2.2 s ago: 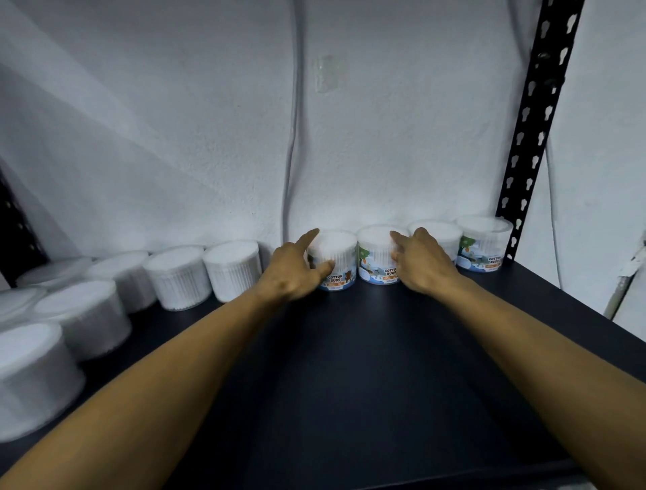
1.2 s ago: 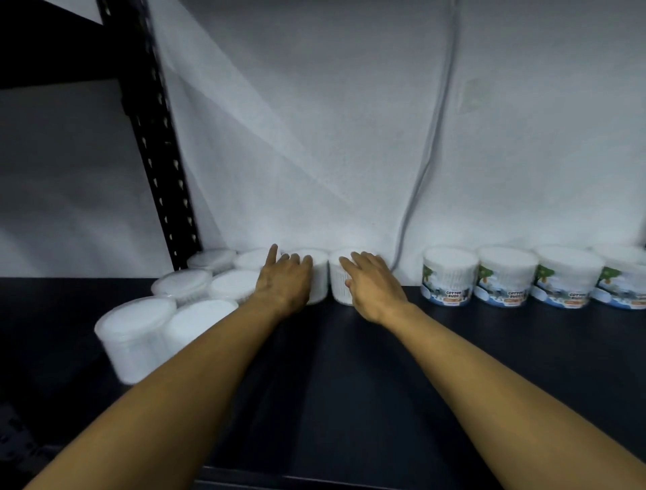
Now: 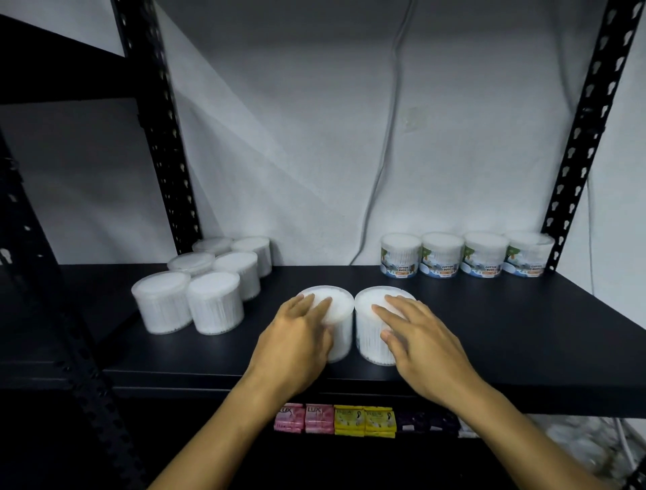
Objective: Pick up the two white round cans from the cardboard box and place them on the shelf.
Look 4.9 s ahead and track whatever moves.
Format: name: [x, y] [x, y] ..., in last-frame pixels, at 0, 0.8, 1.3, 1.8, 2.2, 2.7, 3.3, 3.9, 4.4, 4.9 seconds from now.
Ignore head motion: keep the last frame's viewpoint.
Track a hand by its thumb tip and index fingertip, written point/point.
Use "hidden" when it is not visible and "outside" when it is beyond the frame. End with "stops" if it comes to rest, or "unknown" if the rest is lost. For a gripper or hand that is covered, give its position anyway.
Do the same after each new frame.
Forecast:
white round cotton bud can: [382, 323] [384, 324] [383, 323] [384, 322] [384, 321] [387, 321] [389, 322] [393, 322] stops
left hand: [332, 322]/[328, 285] [337, 321]/[320, 281] [358, 311]/[304, 305] [337, 321]/[325, 299] [352, 309]/[296, 277] [346, 324]/[314, 288] [349, 328]/[309, 282] [338, 332]/[324, 300] [326, 331]/[328, 299] [327, 329]/[330, 295]
right hand: [382, 325]/[372, 300] [385, 319]/[382, 292] [371, 315]/[393, 287] [384, 319]/[382, 290] [384, 316]/[404, 271] [391, 319]/[396, 293] [391, 329]/[403, 284] [404, 333]/[404, 303] [410, 332]/[403, 299] [411, 331]/[404, 299]

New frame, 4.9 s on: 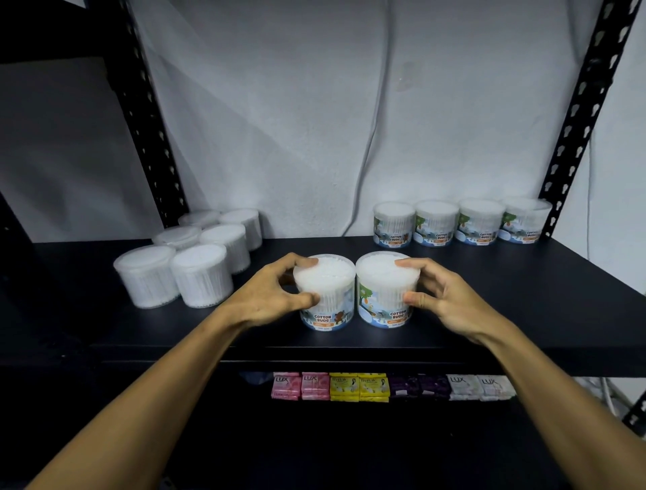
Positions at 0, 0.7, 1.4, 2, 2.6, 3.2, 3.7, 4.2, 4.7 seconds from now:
white round cotton bud can: [326, 292] [326, 291] [351, 285] [460, 265] [485, 248] [488, 244] [488, 244] [487, 243] [507, 241]
white round cotton bud can: [386, 289] [388, 290] [414, 285] [537, 265] [556, 245] [554, 240] [554, 239] [554, 237] [559, 237]
left hand: [316, 298]/[319, 264] [323, 301]/[315, 254] [352, 299]/[344, 262] [484, 272]/[464, 241] [517, 247]/[496, 222] [521, 242]/[498, 217] [519, 242]/[497, 216] [513, 234]/[484, 205] [383, 234]/[369, 204]
right hand: [402, 299]/[395, 266] [405, 305]/[401, 254] [428, 296]/[425, 265] [556, 275]/[552, 250] [578, 249]/[569, 227] [575, 243]/[567, 221] [575, 243]/[566, 220] [579, 248]/[581, 208] [485, 233]/[486, 193]

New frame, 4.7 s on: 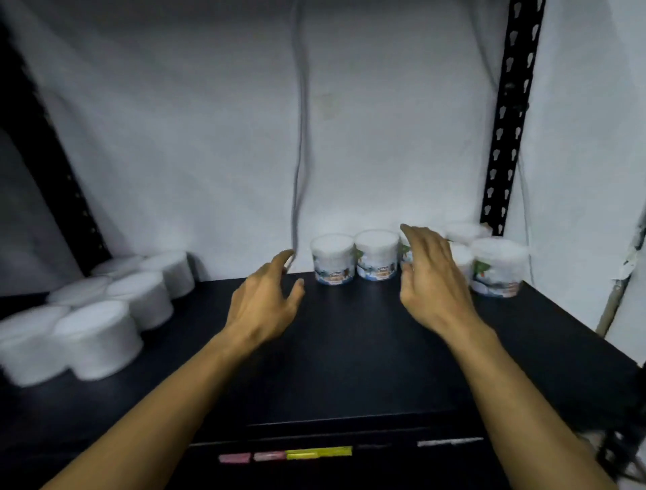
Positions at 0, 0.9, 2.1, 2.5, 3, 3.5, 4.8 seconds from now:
white round cotton bud can: [30, 346] [54, 340] [237, 350] [234, 353] [243, 351] stops
white round cotton bud can: [98, 338] [116, 336] [306, 348] [307, 348] [313, 346] [318, 344] [319, 344]
left hand: [302, 278]/[288, 244] [31, 349]/[27, 315] [239, 359]/[235, 325] [245, 349]/[188, 292] [234, 359]/[218, 286] [254, 352]/[227, 314] [247, 345]/[212, 295]
right hand: [411, 271]/[408, 227] [61, 354]/[72, 312] [280, 377]/[274, 326] [263, 359]/[305, 297] [289, 356]/[292, 294] [286, 351]/[308, 307] [295, 344]/[325, 282]

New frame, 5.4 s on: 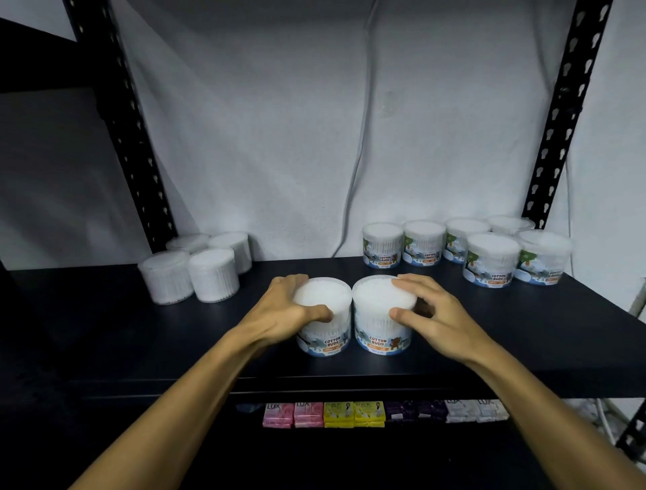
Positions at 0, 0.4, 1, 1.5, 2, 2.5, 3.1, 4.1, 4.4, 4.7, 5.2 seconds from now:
white round cotton bud can: [323, 316] [323, 316] [323, 315] [324, 315] [324, 315] [329, 310] [384, 276] [392, 265] [392, 264] [395, 263] [391, 259]
white round cotton bud can: [384, 314] [383, 314] [383, 314] [384, 313] [384, 313] [388, 309] [433, 275] [438, 263] stops
left hand: [335, 314]/[314, 280] [340, 314]/[309, 279] [328, 317]/[322, 291] [327, 317]/[323, 290] [328, 324]/[323, 287] [325, 324]/[318, 285] [385, 282]/[374, 255] [396, 270]/[381, 245] [396, 270]/[380, 244] [397, 266]/[379, 229] [281, 263]/[273, 243]
right hand: [392, 312]/[389, 282] [383, 318]/[396, 282] [394, 319]/[393, 291] [397, 318]/[393, 289] [396, 318]/[393, 280] [396, 319]/[398, 287] [441, 281]/[440, 257] [457, 269]/[449, 244] [454, 268]/[450, 244] [453, 273]/[455, 244] [355, 279]/[355, 262]

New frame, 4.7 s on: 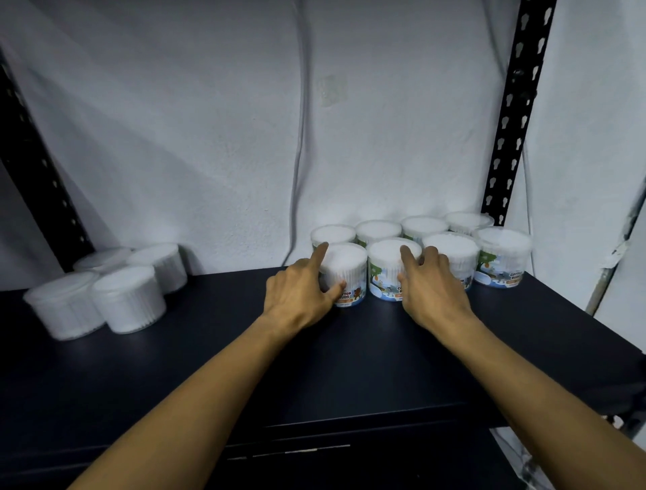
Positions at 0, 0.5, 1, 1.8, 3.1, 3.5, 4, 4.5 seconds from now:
white round cotton bud can: [66, 305] [66, 305] [68, 303] [112, 323] [218, 350] [222, 348] [225, 349] [228, 350]
white round cotton bud can: [129, 298] [129, 298] [125, 299] [177, 315] [295, 339] [297, 338] [300, 337] [302, 338]
left hand: [342, 278]/[322, 235] [200, 284]/[192, 259] [67, 314]/[52, 275] [103, 323]/[104, 303] [229, 339]/[181, 287] [212, 349]/[204, 278] [239, 343]/[205, 274] [249, 337]/[204, 281]
right hand: [406, 282]/[408, 248] [291, 299]/[292, 277] [112, 306]/[113, 269] [148, 323]/[159, 294] [266, 347]/[293, 301] [288, 349]/[280, 298] [271, 345]/[285, 281] [268, 333]/[302, 273]

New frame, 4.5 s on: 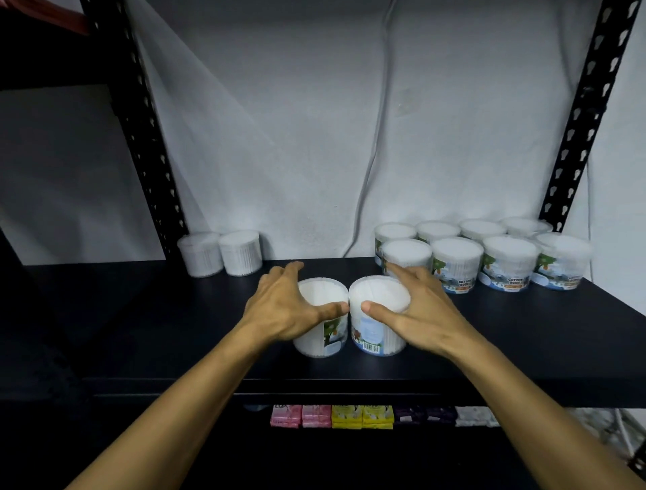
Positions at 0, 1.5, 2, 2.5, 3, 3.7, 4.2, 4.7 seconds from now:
white round cotton bud can: [321, 317] [325, 317] [327, 317] [327, 317] [327, 316] [327, 317] [330, 317] [448, 316]
white round cotton bud can: [378, 315] [385, 316] [387, 316] [388, 316] [387, 316] [388, 316] [391, 316] [508, 319]
left hand: [348, 305]/[301, 260] [348, 304]/[308, 265] [342, 307]/[304, 274] [335, 312]/[316, 278] [334, 312]/[316, 278] [338, 312]/[311, 265] [326, 334]/[319, 291] [437, 328]/[423, 287]
right hand: [364, 303]/[385, 259] [383, 311]/[385, 275] [380, 312]/[390, 285] [388, 314]/[386, 288] [388, 313]/[386, 288] [389, 314]/[387, 278] [392, 330]/[399, 290] [508, 336]/[509, 297]

